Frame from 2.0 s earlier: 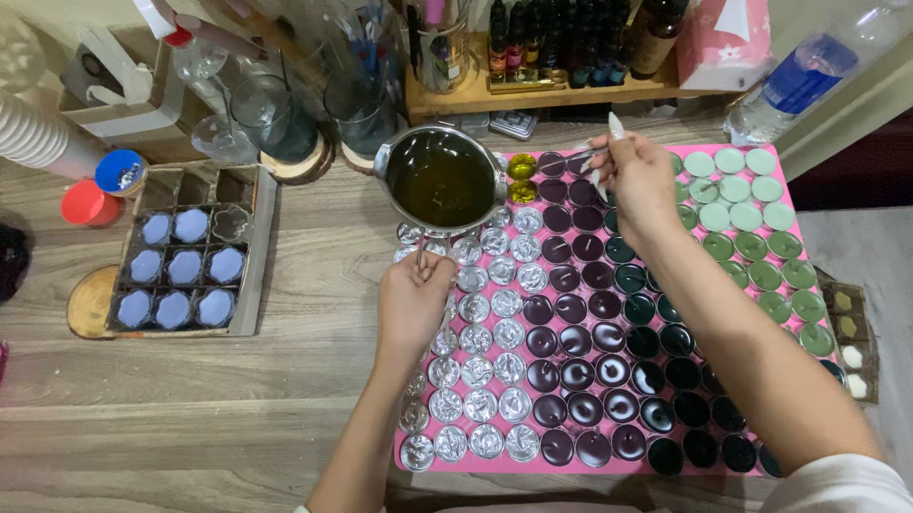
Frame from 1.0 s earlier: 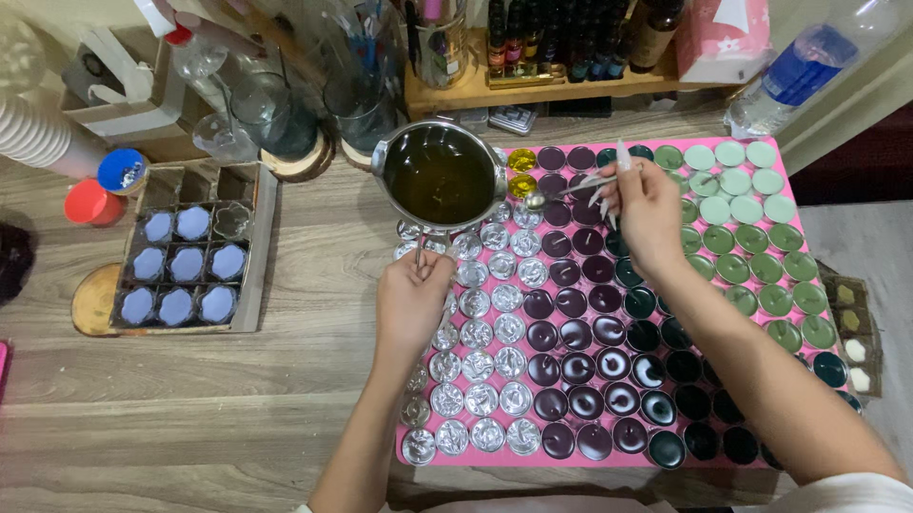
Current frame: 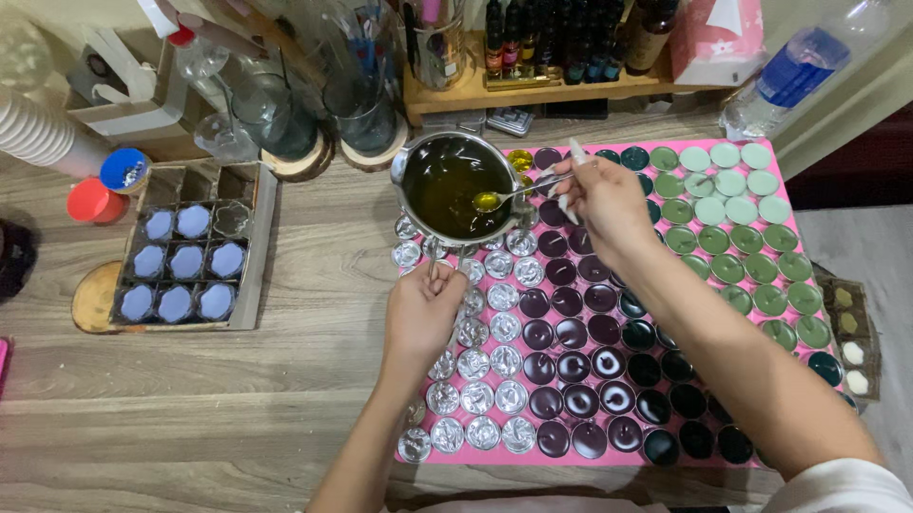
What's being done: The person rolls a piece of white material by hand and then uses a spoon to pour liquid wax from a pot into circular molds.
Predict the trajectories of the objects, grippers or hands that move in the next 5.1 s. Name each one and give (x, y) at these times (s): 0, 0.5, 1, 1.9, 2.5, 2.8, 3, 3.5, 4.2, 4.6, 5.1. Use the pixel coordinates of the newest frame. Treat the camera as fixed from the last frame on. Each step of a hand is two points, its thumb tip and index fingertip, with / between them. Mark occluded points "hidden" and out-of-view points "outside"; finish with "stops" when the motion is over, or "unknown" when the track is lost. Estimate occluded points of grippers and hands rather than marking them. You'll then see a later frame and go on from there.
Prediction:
small metal spoon: (521, 191) (565, 199) (548, 162) (562, 185) (563, 178) (518, 181) (512, 194) (553, 178) (567, 189) (519, 184) (528, 186)
right hand: (578, 160)/(560, 171) (623, 170)/(603, 181) (611, 134)/(588, 144) (627, 155)/(603, 170) (624, 153)/(603, 162) (570, 150)/(551, 162) (561, 158)/(544, 172) (620, 150)/(599, 163) (611, 172)/(596, 184) (568, 155)/(549, 165) (590, 150)/(568, 167)

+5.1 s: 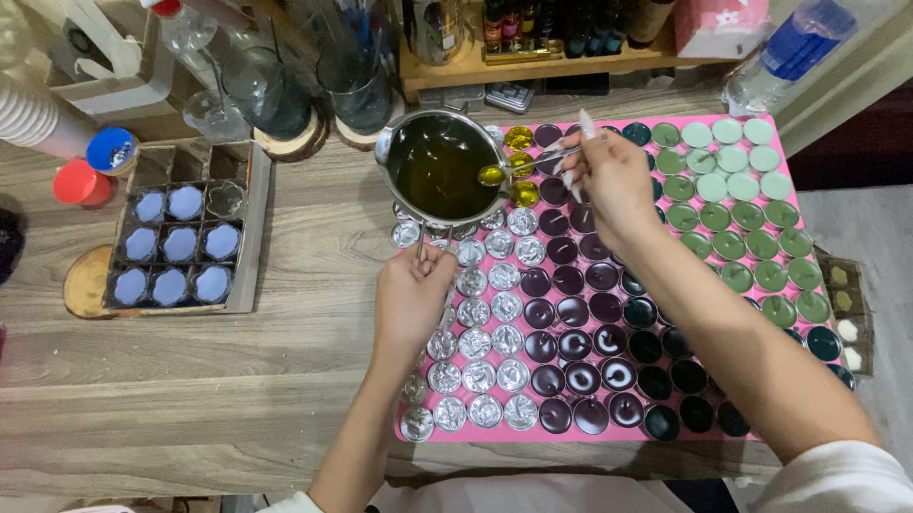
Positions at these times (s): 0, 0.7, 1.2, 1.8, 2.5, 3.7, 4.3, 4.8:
steel wax melting pot: (444, 167) (436, 166) (443, 173) (456, 182) (444, 177) (449, 180) (445, 180) (456, 184)
small metal spoon: (525, 165) (569, 181) (552, 154) (520, 191) (569, 205) (559, 184) (563, 181) (518, 193)
left hand: (449, 258)/(450, 271) (445, 253)/(443, 272) (448, 260)/(445, 277) (460, 274)/(456, 291) (450, 272)/(448, 284) (451, 275)/(451, 290) (448, 274)/(446, 286) (460, 280)/(456, 292)
right hand: (589, 128)/(567, 146) (624, 151)/(606, 163) (616, 131)/(595, 140) (575, 158)/(558, 171) (615, 183)/(599, 193) (625, 153)/(604, 167) (627, 156)/(606, 165) (572, 162)/(553, 175)

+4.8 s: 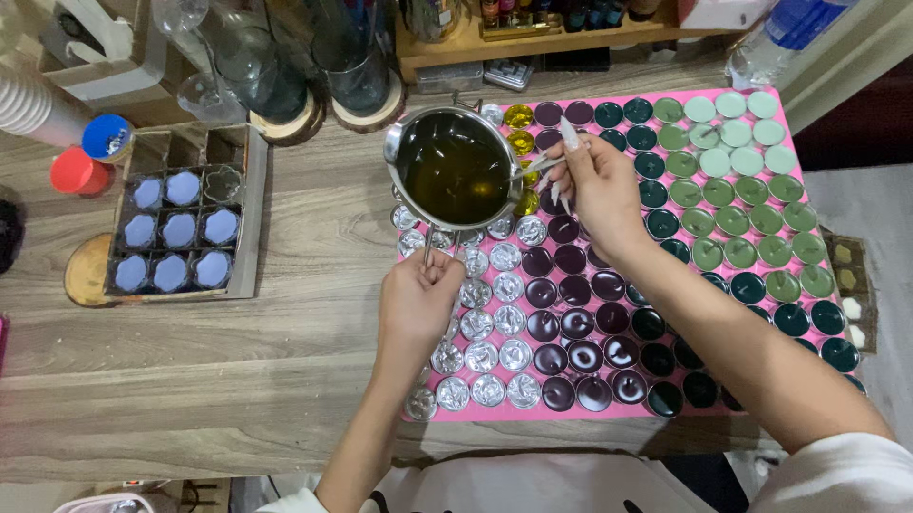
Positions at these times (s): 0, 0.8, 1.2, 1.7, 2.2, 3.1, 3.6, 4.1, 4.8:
steel wax melting pot: (452, 167) (437, 168) (438, 168) (437, 170) (430, 167) (447, 174) (460, 182) stops
small metal spoon: (516, 175) (564, 187) (526, 157) (515, 171) (565, 184) (525, 163) (534, 189) (566, 210) (524, 188)
left hand: (458, 265)/(454, 278) (445, 262)/(444, 277) (446, 266)/(446, 279) (445, 264)/(445, 278) (438, 263)/(436, 277) (451, 272)/(449, 284) (460, 282)/(457, 295) stops
right hand: (571, 141)/(552, 155) (609, 177)/(596, 183) (589, 128)/(567, 140) (577, 139)/(556, 151) (627, 151)/(606, 164) (582, 136)/(563, 147) (599, 157)/(578, 169) (629, 177)/(608, 187) (570, 155)/(552, 170)

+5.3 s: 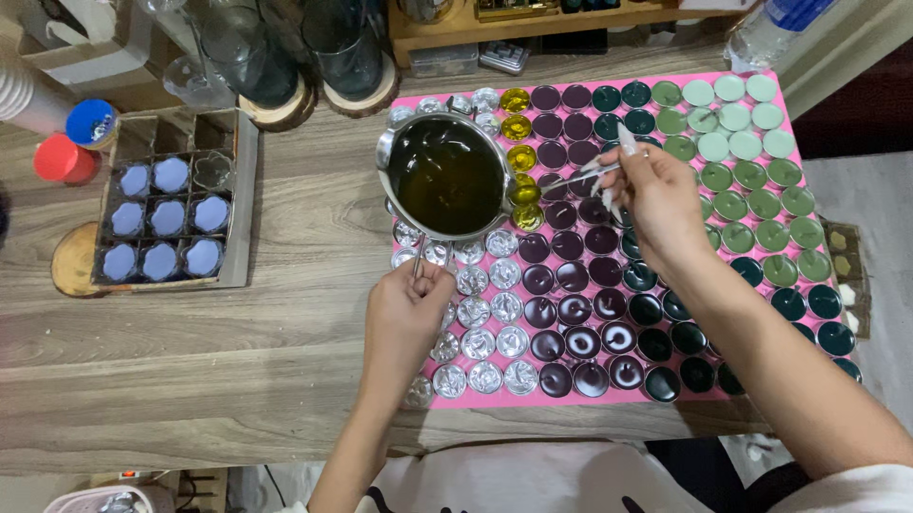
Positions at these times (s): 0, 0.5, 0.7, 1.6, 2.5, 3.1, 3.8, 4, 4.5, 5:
steel wax melting pot: (447, 177) (437, 169) (441, 171) (443, 175) (450, 177) (437, 175) (431, 178) stops
small metal spoon: (561, 182) (576, 194) (558, 170) (564, 181) (518, 179) (567, 195) (574, 193) (577, 184) (523, 209) (532, 195)
left hand: (448, 277)/(445, 290) (441, 272)/(438, 285) (445, 274)/(441, 288) (445, 276)/(442, 290) (450, 278)/(447, 292) (439, 278)/(436, 289) (436, 279)/(433, 293) stops
right hand: (630, 148)/(606, 162) (626, 173)/(609, 178) (627, 141)/(604, 152) (635, 149)/(611, 163) (567, 148)/(547, 159) (634, 161)/(611, 174) (617, 178)/(604, 181) (625, 162)/(607, 170) (551, 205)/(542, 201) (570, 180)/(559, 179)

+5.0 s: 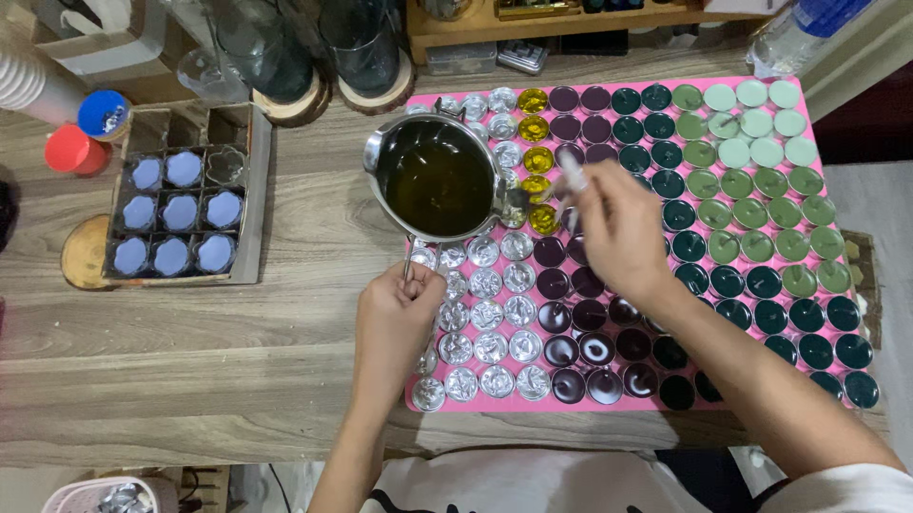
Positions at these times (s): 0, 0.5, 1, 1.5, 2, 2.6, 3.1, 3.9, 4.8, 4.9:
small metal spoon: (542, 195) (518, 179) (543, 179) (546, 199) (511, 178) (553, 189) (557, 185) (534, 177) (520, 162) (509, 170)
right hand: (582, 181)/(570, 179) (560, 148)/(542, 160) (614, 146)/(589, 161) (586, 179)/(575, 182) (562, 147)/(545, 160) (623, 153)/(600, 167) (607, 168)/(590, 174) (603, 144)/(582, 157) (583, 140)/(562, 150) (562, 140)/(543, 153)

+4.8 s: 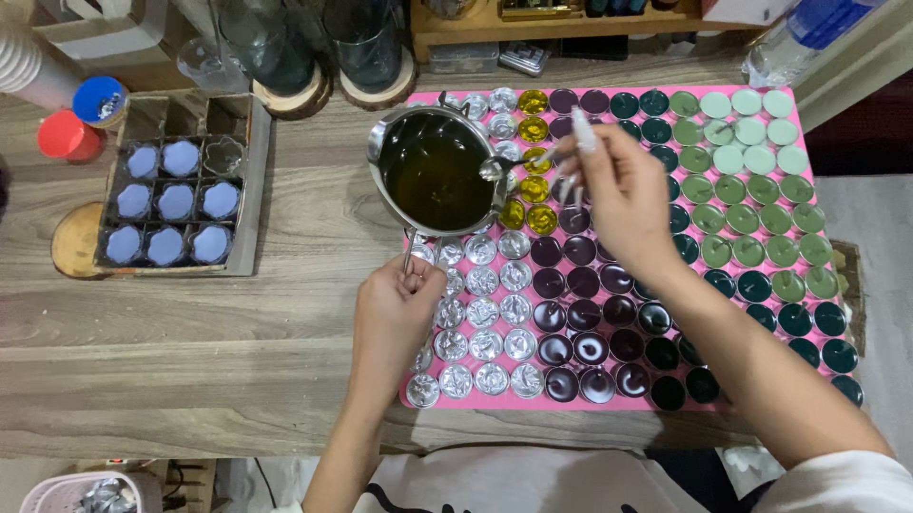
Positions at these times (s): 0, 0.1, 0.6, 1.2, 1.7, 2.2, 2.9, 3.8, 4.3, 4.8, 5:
steel wax melting pot: (437, 171) (438, 171) (435, 171) (428, 166) (434, 152) (436, 152) (432, 149) (424, 144) (428, 144) (438, 146) (438, 146)
small metal spoon: (524, 161) (512, 169) (543, 181) (553, 187) (546, 164) (506, 143) (545, 161) (522, 176) (543, 152) (506, 148) (514, 153)
left hand: (439, 273)/(435, 286) (439, 274)/(435, 288) (435, 275)/(431, 288) (430, 268)/(429, 280) (436, 256)/(432, 270) (438, 252)/(434, 265) (435, 249)/(430, 263) (428, 248)/(426, 260) (433, 246)/(427, 260) (440, 249)/(436, 263) (439, 248)/(435, 261)
right hand: (586, 141)/(566, 150) (565, 140)/(546, 153) (610, 149)/(588, 162) (617, 154)/(594, 168) (593, 147)/(577, 154) (556, 114)/(537, 125) (611, 126)/(589, 143) (541, 171)/(537, 164) (580, 131)/(573, 134) (555, 114)/(537, 126) (570, 117)/(552, 134)

